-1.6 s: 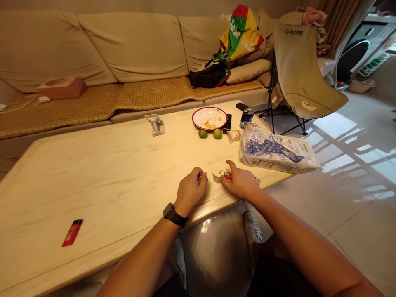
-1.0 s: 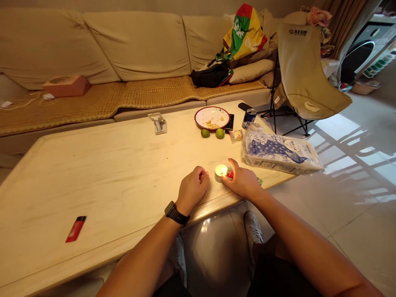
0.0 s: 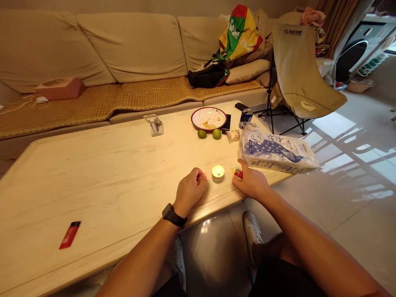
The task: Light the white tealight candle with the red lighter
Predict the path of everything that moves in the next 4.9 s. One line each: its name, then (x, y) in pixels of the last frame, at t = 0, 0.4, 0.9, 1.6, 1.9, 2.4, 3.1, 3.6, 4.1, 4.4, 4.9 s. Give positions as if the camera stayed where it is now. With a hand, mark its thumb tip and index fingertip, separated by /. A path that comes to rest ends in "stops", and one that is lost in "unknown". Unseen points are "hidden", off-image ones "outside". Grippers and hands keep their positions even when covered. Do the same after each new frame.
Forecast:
red lighter: (238, 174) (237, 174) (232, 175) (227, 176) (228, 175) (224, 177) (222, 177) (234, 175) (239, 176) stops
right hand: (236, 177)/(240, 161) (235, 177)/(239, 161) (227, 176)/(233, 161) (222, 177)/(228, 159) (222, 177)/(229, 160) (214, 179)/(226, 160) (214, 179)/(224, 159) (231, 178)/(236, 160) (237, 179)/(242, 160) (236, 180)/(240, 163) (235, 180)/(238, 163)

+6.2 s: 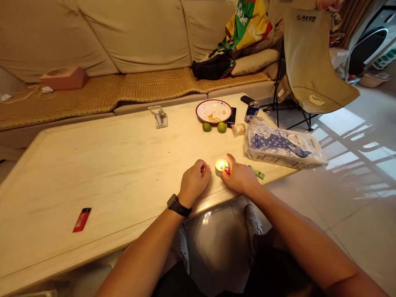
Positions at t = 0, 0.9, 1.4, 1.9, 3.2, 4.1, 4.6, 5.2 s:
red lighter: (228, 171) (239, 171) (238, 171) (236, 171) (229, 170) (240, 169) (236, 169) (229, 171)
right hand: (224, 172)/(230, 154) (236, 173)/(241, 157) (235, 173)/(239, 157) (232, 174)/(238, 156) (222, 173)/(231, 153) (239, 172)/(242, 155) (230, 172)/(238, 155) (224, 171)/(230, 155)

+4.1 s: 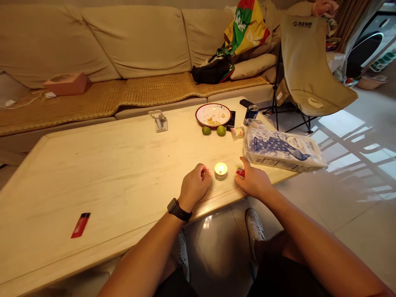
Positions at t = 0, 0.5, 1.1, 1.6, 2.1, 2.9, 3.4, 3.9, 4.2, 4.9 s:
red lighter: (240, 172) (236, 173) (228, 174) (228, 174) (233, 173) (238, 173) (238, 175) (233, 175) (230, 175) (236, 173)
left hand: (208, 172)/(207, 174) (208, 171)/(206, 175) (208, 171)/(206, 174) (208, 171)/(207, 174) (208, 172)/(207, 174) (220, 179)/(216, 173) (211, 179)/(211, 170) (211, 177)/(211, 168) stops
right hand: (238, 175)/(242, 158) (230, 176)/(237, 158) (224, 175)/(229, 158) (222, 176)/(231, 157) (231, 176)/(235, 158) (235, 176)/(239, 159) (235, 177)/(240, 159) (229, 176)/(234, 159) (226, 176)/(231, 159) (234, 176)/(238, 158)

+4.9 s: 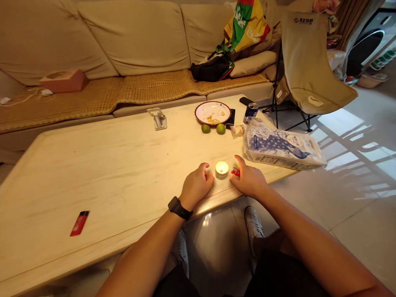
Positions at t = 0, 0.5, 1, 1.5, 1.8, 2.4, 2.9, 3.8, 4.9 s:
left hand: (211, 174)/(210, 166) (211, 174)/(210, 167) (211, 174)/(210, 167) (210, 174)/(209, 167) (210, 174)/(209, 167) (211, 174)/(210, 167) (210, 174)/(210, 167) (203, 175)/(203, 176) (204, 175)/(204, 176)

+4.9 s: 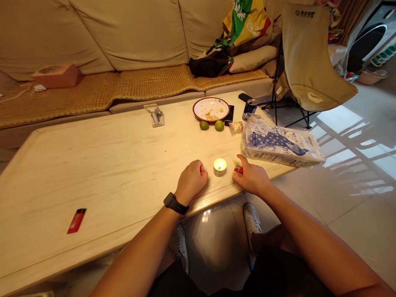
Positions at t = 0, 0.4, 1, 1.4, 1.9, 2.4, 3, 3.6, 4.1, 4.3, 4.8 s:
red lighter: (238, 169) (238, 170) (236, 170) (233, 170) (231, 170) (227, 169) (240, 168) (241, 169) (237, 169) (234, 170) (227, 170)
left hand: (202, 173)/(202, 174) (197, 166)/(195, 167) (192, 162)/(191, 163) stops
right hand: (236, 173)/(239, 156) (236, 173)/(239, 156) (229, 172)/(237, 157) (227, 171)/(233, 157) (227, 172)/(231, 155) (223, 171)/(227, 153) (237, 170)/(242, 153) (238, 172)/(242, 155) (234, 173)/(239, 155) (228, 172)/(236, 155) (224, 171)/(228, 154)

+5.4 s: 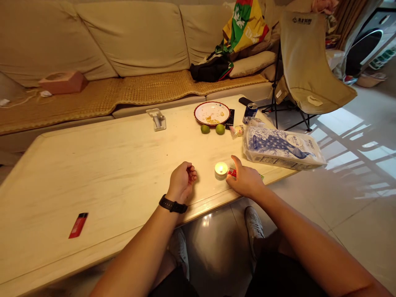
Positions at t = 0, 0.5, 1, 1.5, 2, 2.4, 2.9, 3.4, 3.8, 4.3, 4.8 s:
red lighter: (233, 172) (241, 171) (241, 171) (235, 173) (229, 172) (232, 172) (239, 171) (240, 172) (238, 172) (233, 172) (231, 173)
right hand: (230, 175)/(234, 156) (238, 174)/(242, 157) (238, 174)/(242, 158) (229, 174)/(235, 158) (225, 175)/(229, 158) (230, 175)/(233, 156) (237, 174)/(241, 157) (238, 175)/(241, 158) (233, 175)/(239, 158) (229, 176)/(234, 158) (226, 174)/(231, 158)

